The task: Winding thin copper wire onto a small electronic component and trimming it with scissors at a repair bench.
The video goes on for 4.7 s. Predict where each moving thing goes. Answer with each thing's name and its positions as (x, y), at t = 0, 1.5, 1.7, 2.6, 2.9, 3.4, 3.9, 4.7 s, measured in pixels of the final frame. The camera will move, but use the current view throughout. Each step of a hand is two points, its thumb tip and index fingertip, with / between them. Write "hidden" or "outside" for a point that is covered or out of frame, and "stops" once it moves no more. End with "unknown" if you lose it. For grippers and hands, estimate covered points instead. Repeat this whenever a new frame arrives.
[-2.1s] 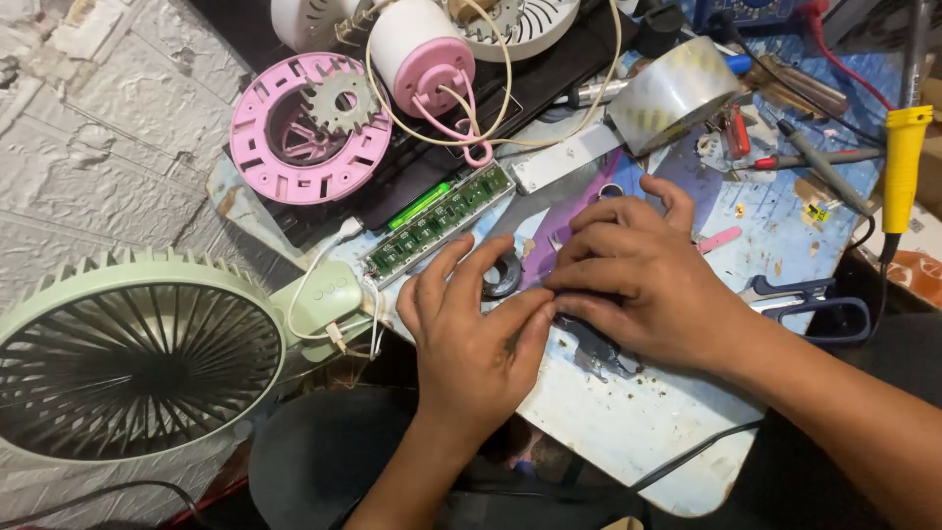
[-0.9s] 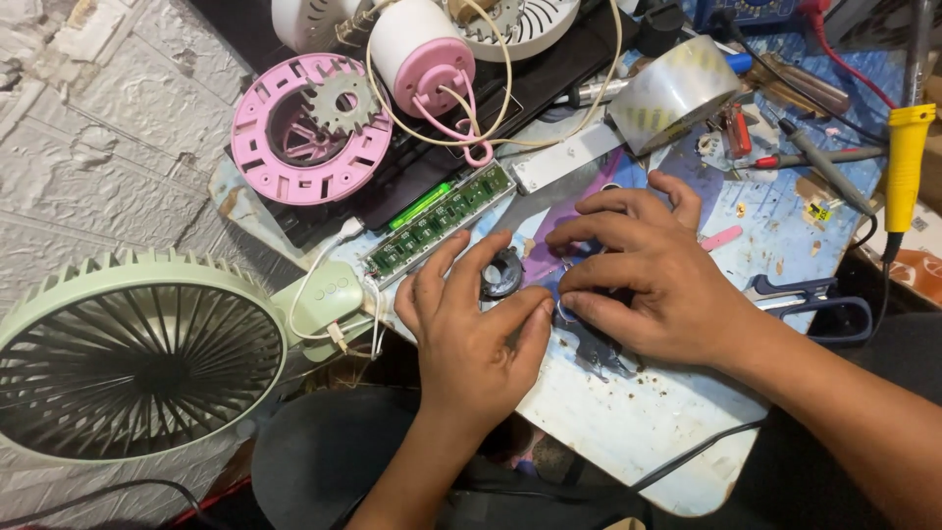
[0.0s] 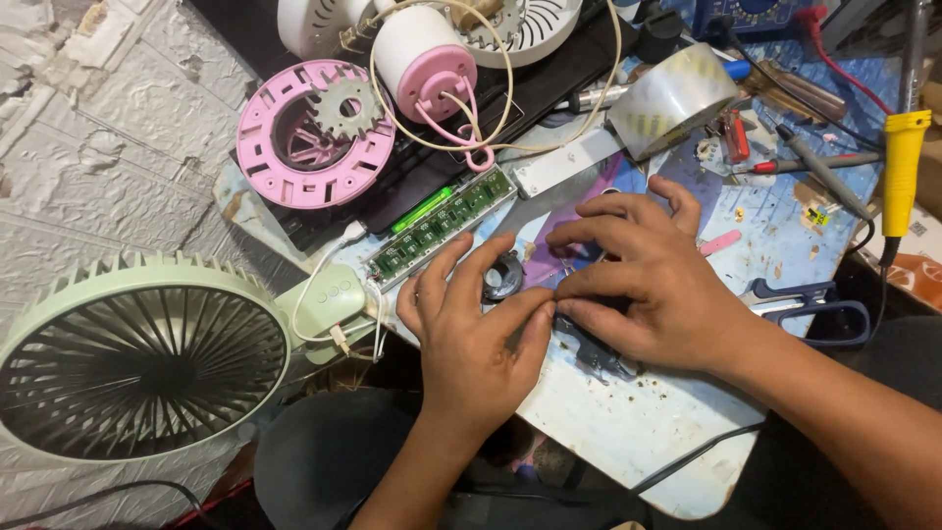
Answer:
left hand: (545, 307)/(553, 302) (561, 309)/(557, 295) (562, 305)/(561, 290) (563, 303)/(561, 299) (563, 300)/(563, 298) (559, 297)/(563, 295) (542, 286)/(555, 283) (541, 284)/(552, 277)
right hand: (558, 307)/(558, 301) (563, 294)/(562, 292) (565, 289)/(562, 291) (571, 286)/(565, 288) (570, 283)/(568, 286) (570, 280)/(567, 283) (553, 300)/(560, 272) (562, 298)/(564, 295)

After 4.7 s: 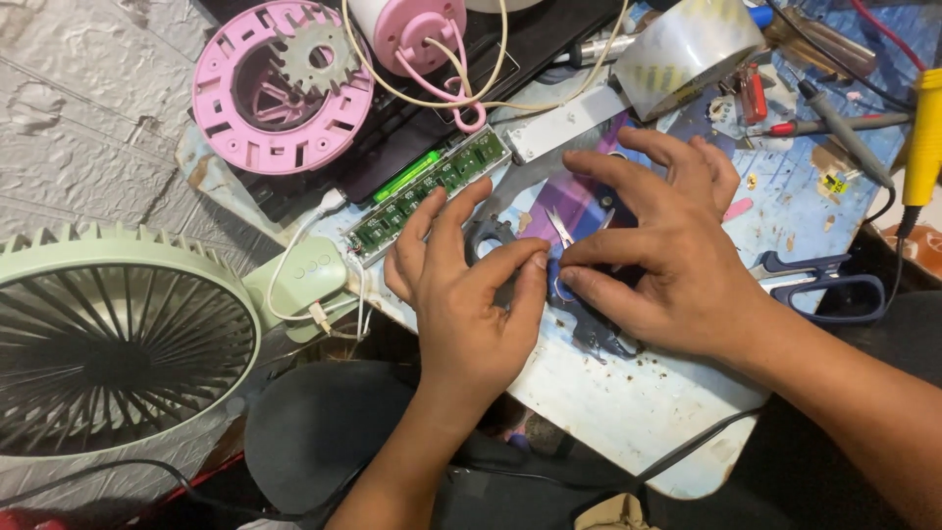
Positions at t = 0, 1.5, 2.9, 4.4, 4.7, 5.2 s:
left hand: (537, 258)/(550, 251) (545, 270)/(554, 267) (553, 275)/(558, 276) (549, 264)/(554, 261) stops
right hand: (561, 273)/(562, 270) (564, 261)/(561, 249) (569, 256)/(568, 260) (570, 266)/(574, 264) (575, 258)/(576, 255) (575, 255)/(576, 250)

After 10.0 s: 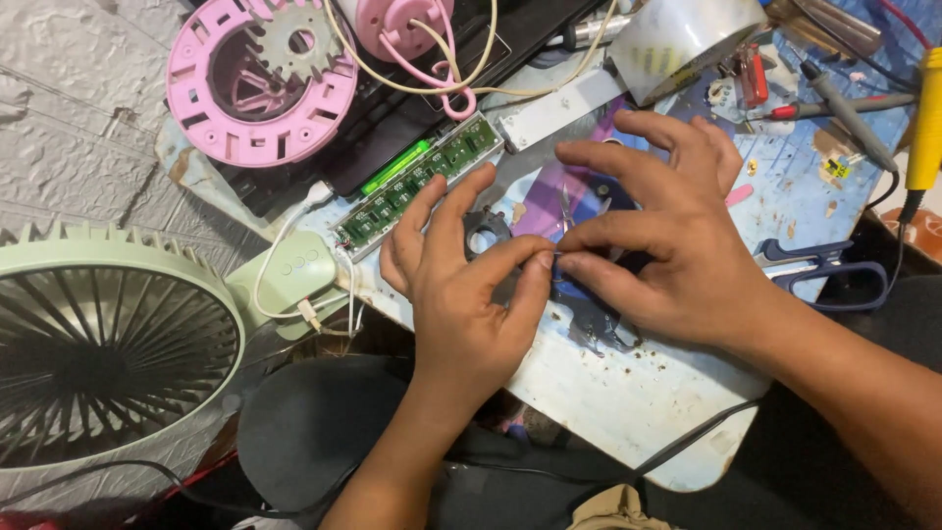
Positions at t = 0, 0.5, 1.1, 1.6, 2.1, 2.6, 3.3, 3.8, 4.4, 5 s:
left hand: (541, 257)/(553, 253) (540, 258)/(551, 259) (545, 267)/(555, 250) (574, 277)/(564, 259) (555, 263)/(571, 258) (565, 268)/(564, 256) (553, 255)/(558, 252) stops
right hand: (558, 258)/(564, 258) (551, 243)/(551, 244) (564, 246)/(561, 246) (558, 247)/(561, 252) (560, 243)/(561, 250) (568, 239)/(569, 245) (565, 244)/(571, 244) (566, 242)/(564, 244) (577, 242)/(572, 240) (564, 240)/(567, 245)

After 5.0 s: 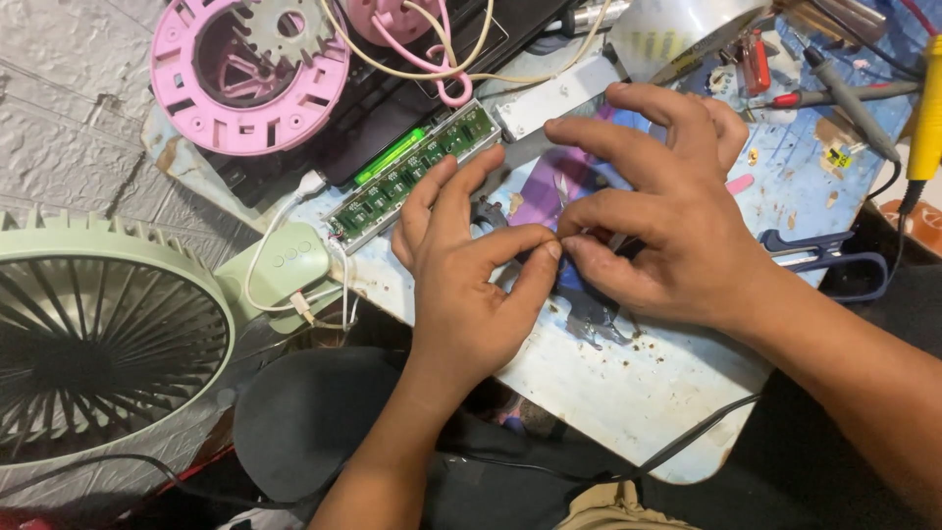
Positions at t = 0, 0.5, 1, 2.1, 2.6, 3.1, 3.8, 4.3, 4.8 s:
left hand: (551, 247)/(562, 247) (550, 244)/(561, 244) (553, 245)/(561, 247) (551, 244)/(561, 244) (542, 246)/(554, 244) (541, 235)/(551, 232) (533, 232)/(546, 231) (534, 233)/(547, 231) (533, 237)/(536, 214)
right hand: (562, 230)/(565, 235) (575, 237)/(568, 221) (567, 227)/(573, 234) (567, 228)/(574, 233) (566, 224)/(575, 232) (539, 255)/(558, 226) (559, 244)/(565, 246) (562, 239)/(567, 250) (687, 172)/(694, 162)

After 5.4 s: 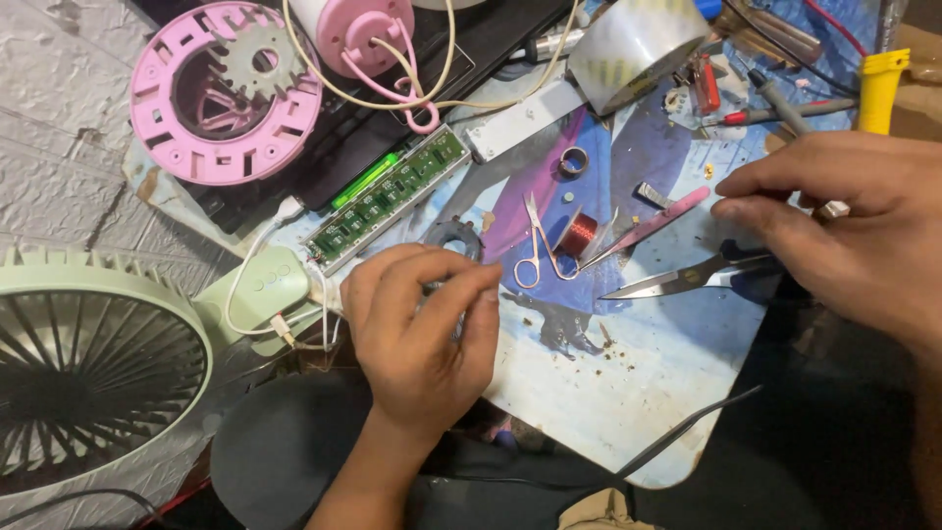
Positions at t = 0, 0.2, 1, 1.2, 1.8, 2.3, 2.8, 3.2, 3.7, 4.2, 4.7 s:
small silver scissors: (540, 243) (540, 243) (540, 243) (540, 243) (542, 255) (547, 234) (537, 297) (524, 371) (549, 384) (566, 285) (568, 300)
left hand: (487, 278)/(497, 270) (488, 269)/(495, 265) (533, 318)/(526, 301) (527, 310)/(516, 305) (546, 304)/(516, 280) (535, 294)/(512, 277) (505, 348)/(507, 320) (525, 368)/(551, 377) (561, 360)/(566, 376) (497, 263)/(509, 258) (500, 264)/(512, 263)
right hand: (728, 202)/(722, 192) (699, 214)/(682, 204) (602, 299)/(598, 281) (593, 302)/(589, 284) (569, 299)/(562, 276) (572, 281)/(585, 270) (616, 324)/(621, 291) (604, 353)/(561, 353) (571, 412)/(552, 361) (594, 325)/(573, 289) (594, 327)/(572, 310)

